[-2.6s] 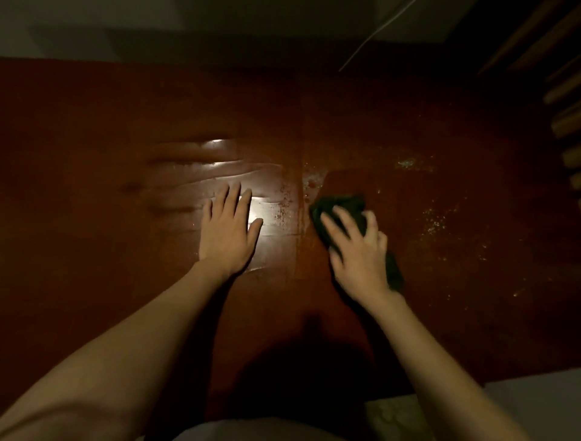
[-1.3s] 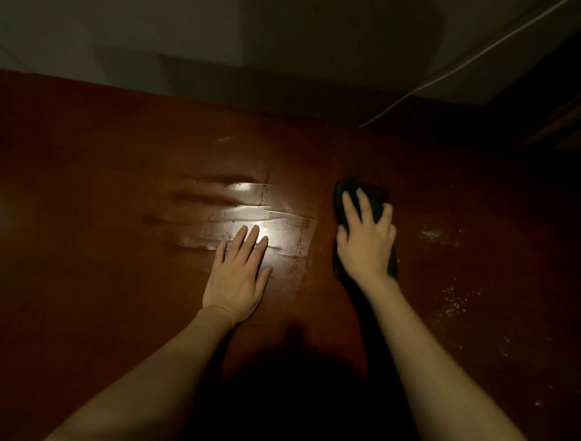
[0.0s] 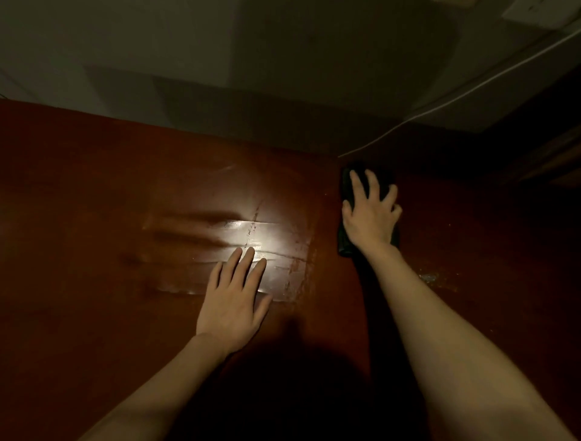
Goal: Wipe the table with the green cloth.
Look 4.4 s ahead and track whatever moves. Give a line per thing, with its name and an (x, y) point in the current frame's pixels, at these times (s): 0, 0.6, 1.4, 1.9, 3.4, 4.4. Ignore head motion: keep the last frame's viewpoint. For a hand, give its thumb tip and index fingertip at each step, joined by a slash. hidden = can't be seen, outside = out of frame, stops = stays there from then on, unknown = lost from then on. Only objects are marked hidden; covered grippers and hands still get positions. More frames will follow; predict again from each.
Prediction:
dark green cloth: (367, 207) (349, 179) (351, 281) (370, 321) outside (458, 402)
left hand: (269, 293)/(259, 264) (271, 286)/(258, 263) (269, 290)/(258, 263) (290, 366)/(281, 333) (290, 439)/(289, 385) (292, 439)/(288, 387)
right hand: (346, 201)/(357, 171) (330, 173)/(337, 144) (324, 284)/(335, 245) (344, 309)/(364, 274) outside (427, 392)/(443, 351)

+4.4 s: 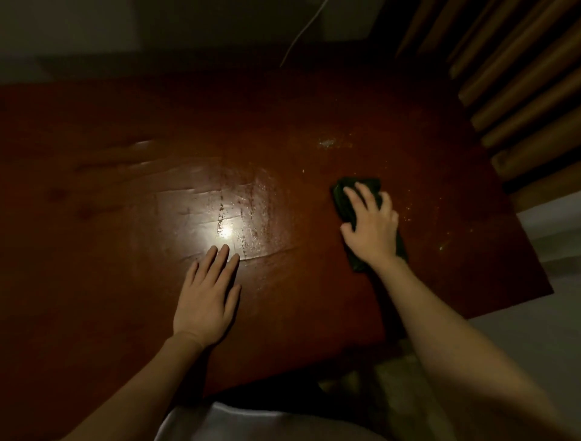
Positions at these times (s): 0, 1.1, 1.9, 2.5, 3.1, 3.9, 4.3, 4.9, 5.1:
dark green cloth: (367, 220) (352, 244) (340, 191) (330, 163) (323, 143) (345, 79) (271, 114) (321, 163) (388, 126)
left hand: (241, 280)/(233, 255) (292, 206)/(277, 190) (294, 205)/(278, 191) (286, 193)/(275, 184) (278, 175)/(262, 168) (282, 172)/(262, 165) stops
right hand: (344, 223)/(348, 189) (336, 272)/(329, 226) (337, 215)/(309, 186) (330, 184)/(299, 158) (305, 154)/(289, 130) (330, 75)/(326, 52) (271, 126)/(237, 103) (320, 185)/(293, 156) (368, 127)/(363, 101)

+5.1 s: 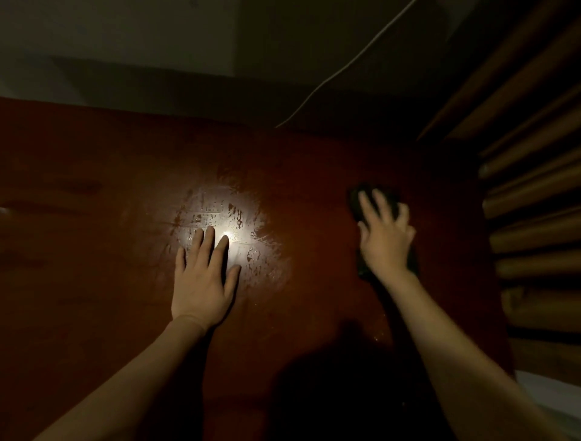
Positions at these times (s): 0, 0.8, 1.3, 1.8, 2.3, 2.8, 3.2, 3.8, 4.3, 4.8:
dark green cloth: (383, 229) (366, 298) (352, 345) (347, 426) outside outside outside outside (415, 429) (414, 413)
left hand: (237, 261)/(223, 237) (254, 302)/(256, 284) (268, 349)/(274, 324) (292, 398)/(291, 365) (300, 401)/(293, 357) (302, 402)/(295, 358) (303, 404)/(297, 358) (304, 407)/(297, 359) (302, 404)/(296, 362) (316, 351)/(314, 323)
right hand: (359, 223)/(361, 191) (346, 288)/(353, 249) (334, 349)/(331, 298) outside/(314, 408) outside/(321, 425) (417, 439)/(424, 395) outside/(490, 408) outside/(511, 416) (392, 422)/(405, 379) (388, 403)/(404, 360)

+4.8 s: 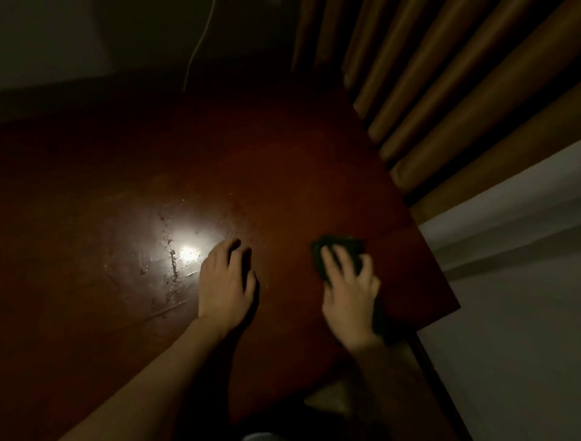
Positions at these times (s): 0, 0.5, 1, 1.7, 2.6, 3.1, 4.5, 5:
dark green cloth: (347, 280) (378, 229) (364, 207) (410, 241) (362, 231) (354, 138) (286, 97) (335, 214)
left hand: (251, 267)/(244, 249) (259, 238)/(243, 216) (252, 236)/(243, 217) (251, 238)/(244, 220) (261, 224)/(247, 215) (275, 194)/(250, 186) (268, 195)/(248, 183) (261, 199)/(256, 188)
right hand: (328, 284)/(326, 244) (361, 222)/(369, 191) (350, 200)/(351, 170) (393, 244)/(390, 208) (361, 259)/(332, 224) (340, 139)/(326, 113) (272, 96)/(255, 71) (333, 233)/(302, 214)

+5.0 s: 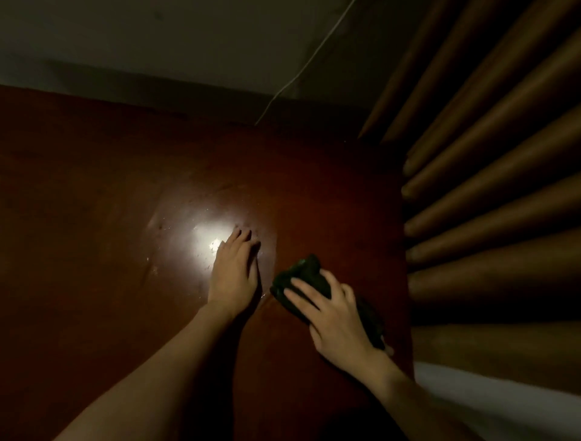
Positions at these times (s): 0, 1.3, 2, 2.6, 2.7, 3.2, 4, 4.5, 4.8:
dark green cloth: (322, 305) (355, 158) (381, 155) (297, 304) (309, 291) (139, 439) outside outside outside
left hand: (254, 253)/(258, 238) (282, 205)/(272, 187) (278, 205)/(271, 191) (148, 371)/(138, 403) (112, 404)/(106, 429) outside outside outside outside
right hand: (311, 323)/(286, 288) (337, 159)/(333, 135) (366, 155)/(368, 129) (302, 308)/(287, 269) (311, 279)/(306, 244) (151, 439)/(115, 403) outside outside outside

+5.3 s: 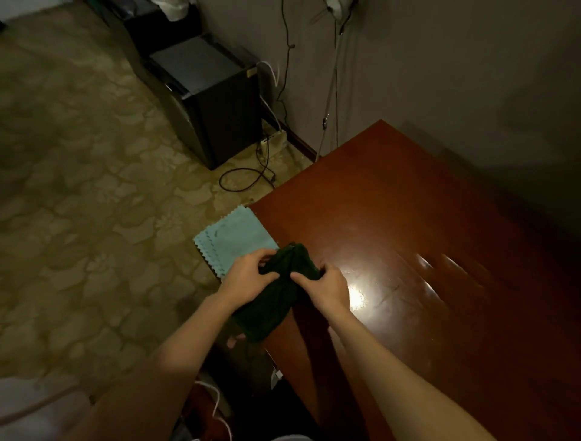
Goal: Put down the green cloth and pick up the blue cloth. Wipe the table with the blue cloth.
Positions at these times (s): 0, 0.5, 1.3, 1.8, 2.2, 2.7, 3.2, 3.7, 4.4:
dark green cloth: (275, 291) (266, 294) (266, 294) (265, 268) (244, 226) (239, 220) (240, 228) stops
light blue cloth: (234, 240) (239, 243) (285, 216) (349, 239) (356, 247) (359, 257) (370, 263) (335, 238) (336, 204)
left hand: (280, 271)/(278, 249) (237, 249)/(199, 233) (265, 255)/(236, 233) (273, 260)/(262, 249) (247, 216)/(241, 205) (280, 228)/(272, 198) (317, 230)/(300, 206) (337, 231)/(338, 219) (298, 176)/(302, 170)
right hand: (288, 270)/(310, 274) (272, 245)/(272, 231) (287, 216)/(286, 205) (352, 236)/(354, 226) (359, 244)/(360, 235) (363, 260)/(365, 246) (375, 268)/(377, 249) (349, 239)/(372, 220) (320, 211)/(330, 190)

